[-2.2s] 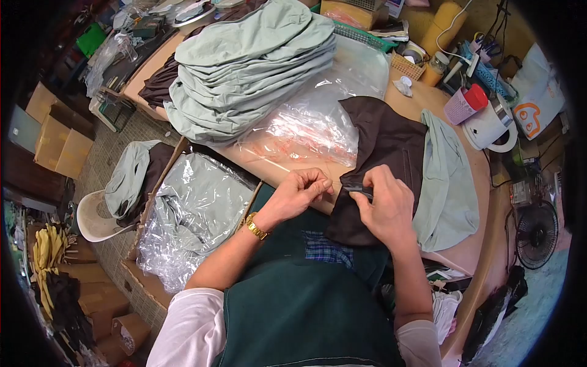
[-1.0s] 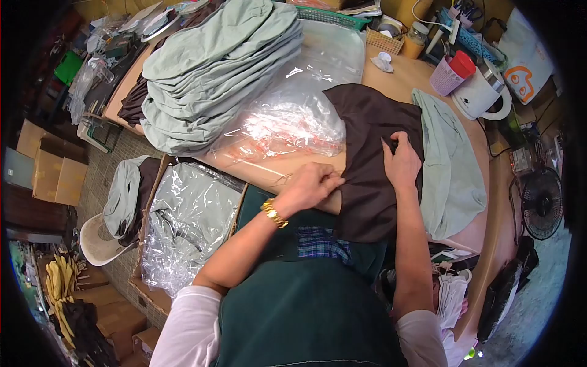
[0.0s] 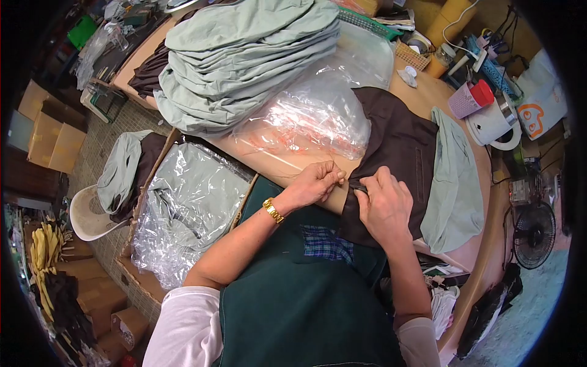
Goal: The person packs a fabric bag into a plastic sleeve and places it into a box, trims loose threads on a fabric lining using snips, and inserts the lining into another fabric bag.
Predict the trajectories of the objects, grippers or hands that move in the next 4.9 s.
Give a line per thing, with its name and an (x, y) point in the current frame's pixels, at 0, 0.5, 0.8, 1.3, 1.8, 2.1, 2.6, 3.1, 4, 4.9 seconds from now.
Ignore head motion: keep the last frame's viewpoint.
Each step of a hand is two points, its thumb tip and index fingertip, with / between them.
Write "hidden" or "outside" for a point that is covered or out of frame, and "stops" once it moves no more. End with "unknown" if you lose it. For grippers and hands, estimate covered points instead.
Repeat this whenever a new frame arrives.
pale green fabric bag with dark brown lining: (413, 170) (415, 168) (424, 163) (433, 166) (433, 170) (433, 170) (429, 171) (433, 169) (436, 171) (431, 169)
black thread snips: (359, 186) (396, 140) (410, 124) (391, 135) (403, 155) (381, 197) (399, 167) (401, 156) (384, 199) (370, 206)
left hand: (343, 171)/(339, 185) (362, 166)/(354, 185) (348, 226)/(333, 239) (378, 173)/(367, 163) (338, 183)/(333, 197) (342, 186)/(337, 202) (342, 196)/(333, 180) (366, 199)/(356, 200) (347, 191)/(355, 196) (344, 195)/(350, 201)
right hand: (361, 193)/(364, 185) (381, 141)/(400, 131) (406, 126)/(412, 125) (389, 132)/(395, 129) (397, 156)/(405, 147) (380, 202)/(389, 192) (385, 172)/(401, 161) (392, 152)/(407, 151) (380, 202)/(393, 193) (370, 210)/(382, 202)

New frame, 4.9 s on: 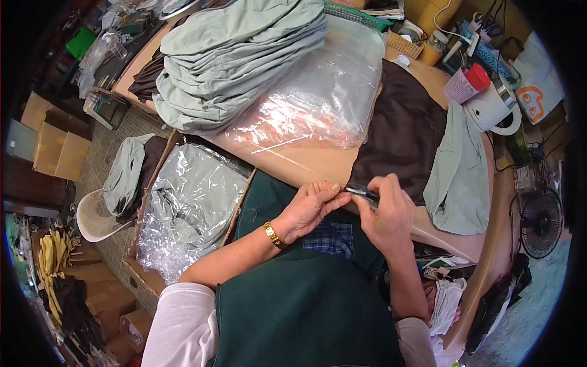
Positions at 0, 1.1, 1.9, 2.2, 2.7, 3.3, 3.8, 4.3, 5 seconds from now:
pale green fabric bag with dark brown lining: (422, 151) (424, 151) (417, 152) (418, 148) (413, 163) (412, 161) (411, 160) (406, 162) (412, 163)
black thread snips: (361, 193) (377, 186) (364, 191) (403, 158) (374, 168) (379, 174) (380, 174) (353, 193) hidden
left hand: (335, 184)/(342, 189) (297, 169)/(297, 174) (296, 176)/(296, 183) (307, 191)/(297, 186) (336, 195)/(318, 202) (343, 198)/(343, 201) (331, 189)/(331, 197) (324, 187)/(336, 192) (289, 201)/(283, 204)
right hand: (361, 197)/(373, 187) (374, 191)/(384, 182) (359, 193)/(368, 182) (389, 159)/(405, 148) (370, 170)/(379, 161) (374, 173)/(383, 164) (373, 173)/(382, 164) (352, 199)/(359, 187) (384, 173)/(401, 154)

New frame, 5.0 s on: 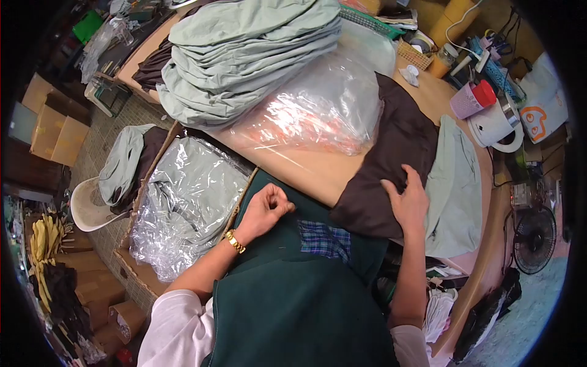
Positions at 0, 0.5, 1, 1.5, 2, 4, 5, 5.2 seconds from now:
pale green fabric bag with dark brown lining: (415, 174) (418, 168) (415, 182) hidden hidden hidden (339, 156) (363, 170)
left hand: (291, 203)/(285, 207) (307, 213)/(298, 213) (327, 168)/(326, 161) unknown
right hand: (387, 182)/(405, 165) (397, 177)/(410, 166) (408, 108)/(406, 91) unknown

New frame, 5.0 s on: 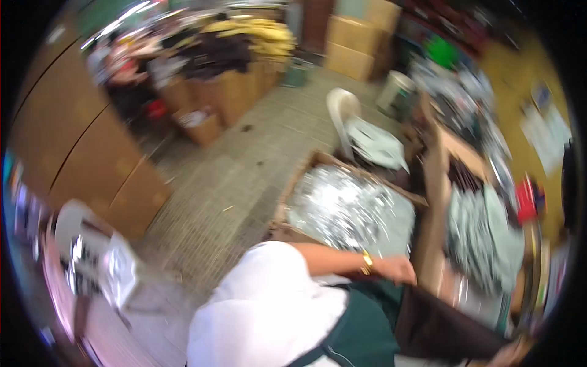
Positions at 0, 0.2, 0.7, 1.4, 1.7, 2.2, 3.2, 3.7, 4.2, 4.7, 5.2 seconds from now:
pale green fabric bag with dark brown lining: (445, 332) (425, 349) (426, 345) (430, 351) (522, 326) (472, 331) (447, 330) (442, 330) (452, 334) (443, 335) (448, 347)
left hand: (413, 282)/(407, 287) (384, 240)/(385, 235) (404, 309)/(409, 299) (411, 301)/(418, 297) (542, 233)/(557, 249) (433, 361)/(439, 356) (422, 348)/(422, 345) (420, 343)/(424, 346) outside (430, 350)/(439, 343) (445, 346)/(445, 342)

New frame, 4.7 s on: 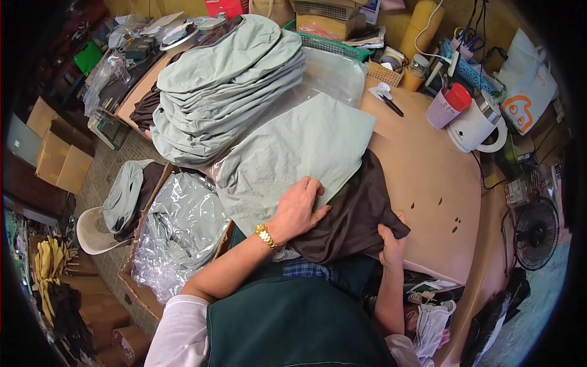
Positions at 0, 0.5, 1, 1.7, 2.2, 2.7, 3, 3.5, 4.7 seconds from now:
pale green fabric bag with dark brown lining: (312, 179) (328, 185) (316, 159) (341, 194) (393, 157) (373, 121) (366, 180) (334, 199) (386, 105)
left hand: (326, 206)/(319, 191) (323, 190)/(318, 186) (361, 253)/(355, 250) (306, 157)/(304, 156) (346, 253)/(354, 244) (315, 173)/(308, 141) (322, 211)/(311, 181) (297, 188)/(282, 168) (287, 205)/(311, 146)
right hand: (379, 228)/(384, 211) (390, 232)/(389, 210) (339, 188)/(346, 167) (353, 194)/(361, 181) (363, 172)/(373, 155) (396, 168)/(412, 151) (407, 170)/(416, 153) (374, 253)/(377, 245) (450, 216)/(461, 192)

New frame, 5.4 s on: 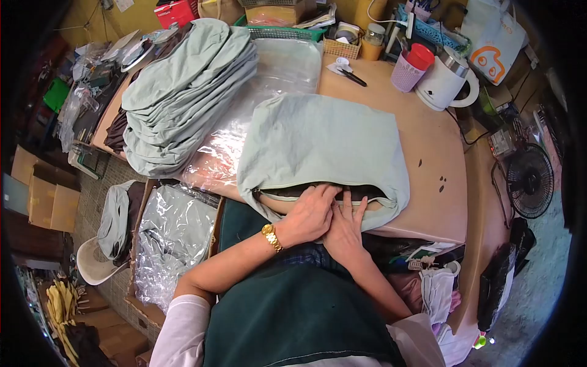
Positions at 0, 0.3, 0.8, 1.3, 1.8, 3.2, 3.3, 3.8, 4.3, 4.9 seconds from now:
pale green fabric bag with dark brown lining: (323, 154) (326, 158) (326, 156) (330, 152) (339, 162) (349, 170) (349, 170) (350, 169) (334, 167) (321, 173)
left hand: (328, 205)/(336, 180) (337, 193)/(333, 186) (335, 193)/(337, 177) (342, 203)/(348, 190) (296, 218)/(285, 212) (312, 208)/(300, 223) (312, 208)/(301, 223) (306, 228)/(297, 223) (256, 207)/(251, 205) (262, 129)/(259, 121)
right hand: (321, 223)/(326, 197) (320, 225)/(324, 200) (319, 226)/(322, 199) (324, 227)/(328, 195) (333, 218)/(337, 212) (313, 227)/(318, 211) (315, 224)/(319, 206) (318, 220)/(319, 215) (425, 195)/(425, 194) (390, 130)/(389, 124)

